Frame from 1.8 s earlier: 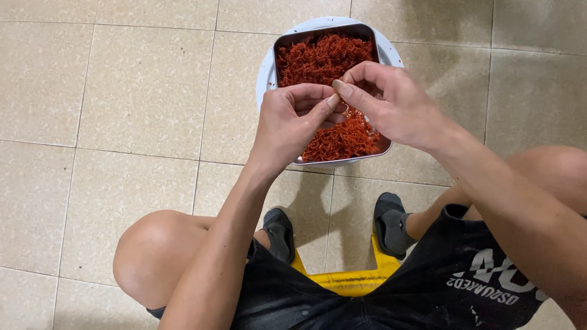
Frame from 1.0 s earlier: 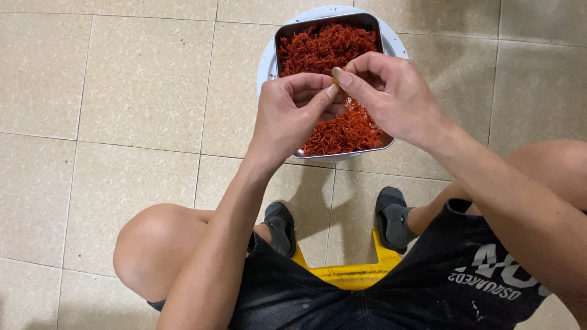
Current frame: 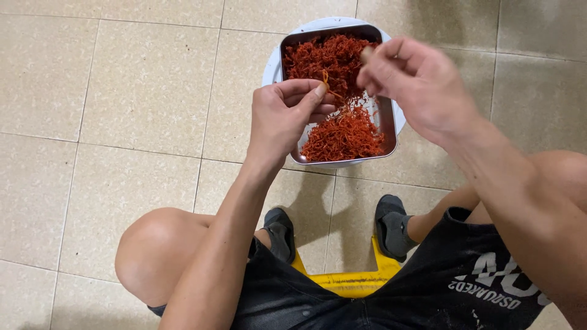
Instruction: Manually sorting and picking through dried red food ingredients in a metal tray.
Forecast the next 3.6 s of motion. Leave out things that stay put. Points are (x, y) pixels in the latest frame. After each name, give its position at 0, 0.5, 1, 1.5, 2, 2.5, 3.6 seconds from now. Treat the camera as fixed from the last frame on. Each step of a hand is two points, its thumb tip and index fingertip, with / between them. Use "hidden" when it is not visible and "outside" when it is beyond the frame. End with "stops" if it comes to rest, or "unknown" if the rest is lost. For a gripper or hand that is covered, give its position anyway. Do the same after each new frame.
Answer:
thin orange-red dried strand: (327, 86) (337, 92) (338, 91) (327, 84) (334, 90) (351, 82) hidden
left hand: (320, 87)/(324, 85) (335, 93)/(340, 91) (336, 94)/(338, 93) (321, 86)/(325, 85) (332, 93)/(337, 93) (312, 94)/(317, 93) (331, 122)/(316, 140)
right hand: (372, 62)/(364, 68) (342, 85)/(337, 91) (340, 87)/(335, 97) (356, 84)/(352, 77) (340, 87)/(339, 93) (362, 72)/(351, 83) (365, 108)/(356, 102)

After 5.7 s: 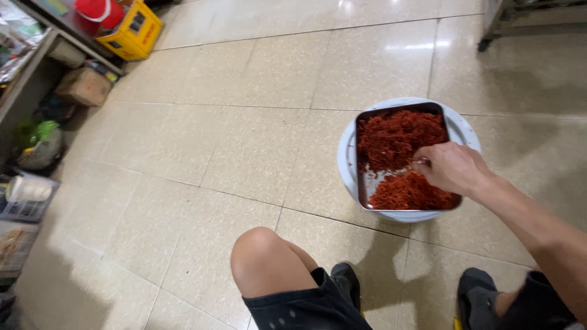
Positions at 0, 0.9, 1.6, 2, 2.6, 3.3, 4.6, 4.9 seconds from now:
handful of dried red shreds: hidden hidden hidden hidden (419, 149) (411, 157) (403, 164) (395, 163)
left hand: (447, 328)/outside (393, 143)/(392, 151) (392, 183)/(398, 179) (401, 199)/(408, 190) (395, 164)/(392, 161) (392, 153)/(388, 154) (387, 134)/(416, 140) (388, 139)/(405, 147)
right hand: (416, 167)/(416, 161) (417, 170)/(429, 161) (426, 183)/(419, 173) (407, 172)/(424, 160) (435, 157)/(439, 148) (410, 169)/(417, 149) (413, 176)/(404, 151) (408, 178)/(401, 147)

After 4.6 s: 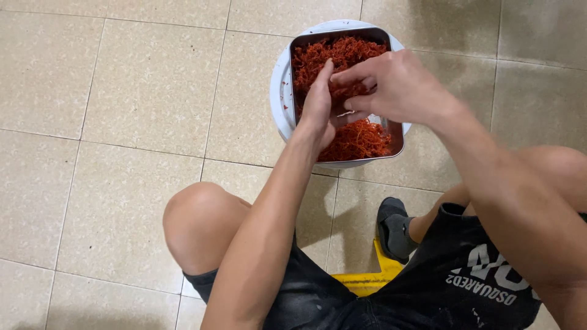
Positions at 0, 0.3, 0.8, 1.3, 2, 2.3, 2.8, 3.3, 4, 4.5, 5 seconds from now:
handful of dried red shreds: (341, 95) (335, 93) (329, 104) (335, 110) (331, 113) (332, 115) (330, 112) (328, 109) (323, 110) (326, 112) (327, 107)
left hand: (327, 60)/(354, 70) (328, 67)/(343, 77) (334, 76)/(345, 80) (338, 92)/(350, 73) (347, 89)/(355, 88) (341, 87)/(352, 88) (349, 90)/(352, 92) (347, 89)/(351, 91) (340, 90)/(345, 92) (327, 74)/(347, 91) (318, 68)/(342, 66)
right hand: (352, 107)/(344, 80) (349, 109)/(342, 74) (367, 80)/(361, 61) (357, 87)/(354, 84) (362, 76)/(359, 75) (364, 75)/(363, 74) (359, 80)/(361, 77) (355, 81)/(355, 83) (360, 71)/(359, 81) (351, 83)/(348, 85) (347, 88)/(346, 91)

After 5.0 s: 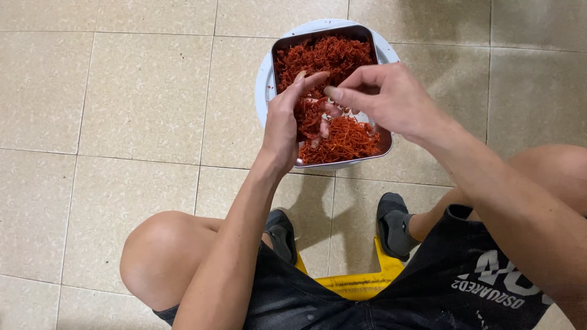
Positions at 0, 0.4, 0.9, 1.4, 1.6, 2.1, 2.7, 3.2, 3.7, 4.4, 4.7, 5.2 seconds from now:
handful of dried red shreds: (311, 116) (313, 120) (309, 119) (305, 113) (304, 112) (301, 110) (300, 110) (303, 107) (297, 106) (293, 104) (296, 104) (300, 104)
left hand: (297, 76)/(326, 71) (316, 93)/(332, 78) (330, 100)/(337, 99) (329, 98)/(334, 97) (332, 98)/(335, 98) (327, 96)/(332, 97) (329, 99)/(334, 99) (331, 95)/(335, 95) (326, 93)/(331, 91) (322, 90)/(326, 90) (326, 90)/(331, 87) (325, 93)/(329, 90)
right hand: (332, 96)/(333, 97) (340, 85)/(340, 87) (342, 78)/(343, 77) (338, 89)/(340, 89) (338, 88)/(339, 92) (339, 85)/(340, 89) (335, 92)/(338, 98) (336, 87)/(336, 96) (338, 81)/(336, 85) (347, 73)/(342, 81) (340, 76)/(337, 77) (337, 82)/(335, 87)

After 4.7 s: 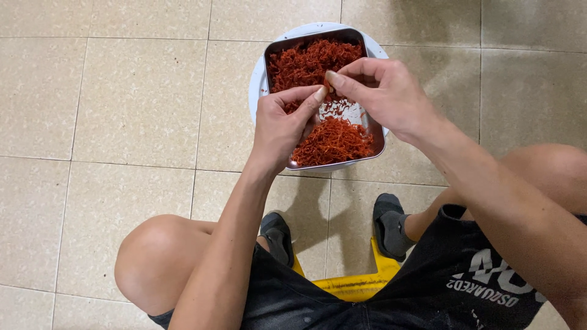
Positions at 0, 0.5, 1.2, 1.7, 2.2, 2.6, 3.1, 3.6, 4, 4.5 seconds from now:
handful of dried red shreds: (293, 108) (296, 108) (286, 125) (285, 110) stops
left hand: (322, 94)/(327, 91) (321, 97)/(325, 94) (306, 110)/(308, 111) (310, 93)/(316, 91) (320, 94)/(325, 93) (316, 95)/(321, 94) (316, 90)/(323, 87) (317, 91)/(320, 86) stops
right hand: (336, 80)/(333, 81) (333, 87)/(331, 91) (320, 102)/(317, 113) (339, 87)/(332, 80) (329, 85)/(329, 88) (327, 89)/(326, 96) (340, 76)/(332, 79) (334, 84)/(325, 91) stops

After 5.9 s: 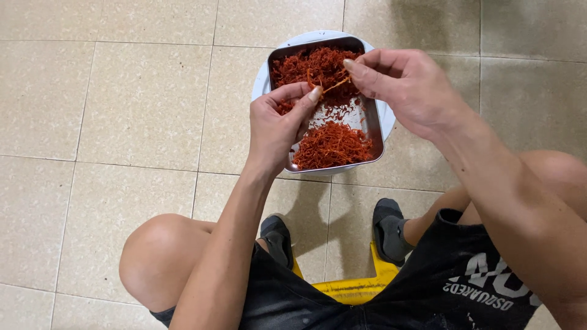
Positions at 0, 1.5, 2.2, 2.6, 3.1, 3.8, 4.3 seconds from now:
handful of dried red shreds: (287, 107) (296, 116) (294, 117) (293, 116) (303, 113) stops
left hand: (315, 93)/(316, 92) (327, 109)/(330, 106) (326, 108)/(331, 110) (323, 103)/(327, 99) (327, 100)/(329, 94) stops
right hand: (352, 73)/(346, 76) (333, 89)/(332, 95) (331, 94)/(331, 97) (331, 95)/(331, 97) (332, 90)/(330, 99) stops

